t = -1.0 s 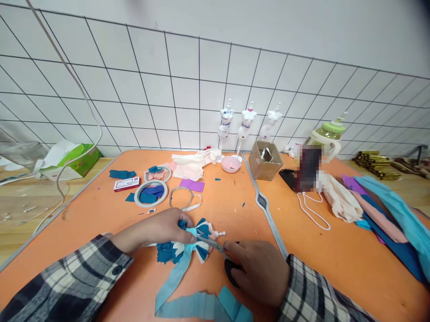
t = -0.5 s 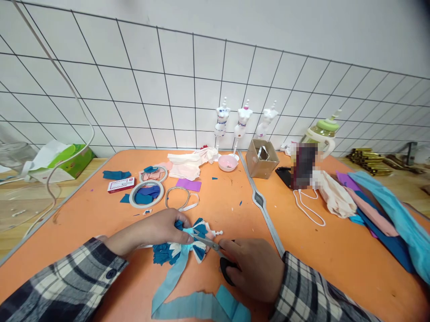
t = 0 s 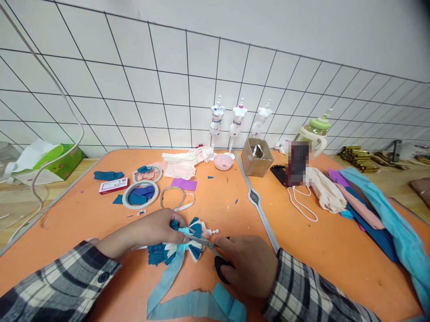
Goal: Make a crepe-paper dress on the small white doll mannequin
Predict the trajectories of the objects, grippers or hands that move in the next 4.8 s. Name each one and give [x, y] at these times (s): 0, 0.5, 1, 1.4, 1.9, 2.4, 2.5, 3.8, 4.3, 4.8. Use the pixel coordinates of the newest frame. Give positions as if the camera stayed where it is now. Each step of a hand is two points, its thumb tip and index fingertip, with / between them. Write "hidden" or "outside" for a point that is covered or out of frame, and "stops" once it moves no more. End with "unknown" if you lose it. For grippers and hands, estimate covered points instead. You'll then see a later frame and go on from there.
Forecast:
small white mannequin with teal and white crepe-paper dress: [176, 243] [175, 244] [176, 245] [176, 244] [177, 245] [176, 237] [175, 215] [150, 205] [150, 212] [149, 234]
black-handled scissors: [214, 250] [215, 249] [214, 251] [213, 250] [213, 251] [239, 211] [240, 211] hidden [274, 224] [274, 224]
long light blue crepe-paper strip: [157, 297] [156, 299] [156, 301] [155, 300] [155, 301] [157, 296] [178, 274] [217, 252] [217, 266] [219, 261]
left hand: [188, 240]/[184, 237] [188, 240]/[185, 238] [189, 240]/[184, 239] [189, 240]/[185, 238] [189, 240]/[186, 238] [191, 232]/[185, 230] [191, 210]/[184, 208] [150, 171]/[162, 179] [156, 177]/[164, 185] [154, 182]/[185, 183]
right hand: [227, 265]/[223, 255] [225, 266]/[218, 251] [224, 267]/[223, 256] [222, 268]/[222, 257] [220, 269]/[220, 257] [244, 221]/[242, 212] [243, 220]/[244, 213] [169, 192]/[186, 186] [165, 184]/[181, 184] [162, 215]/[171, 189]

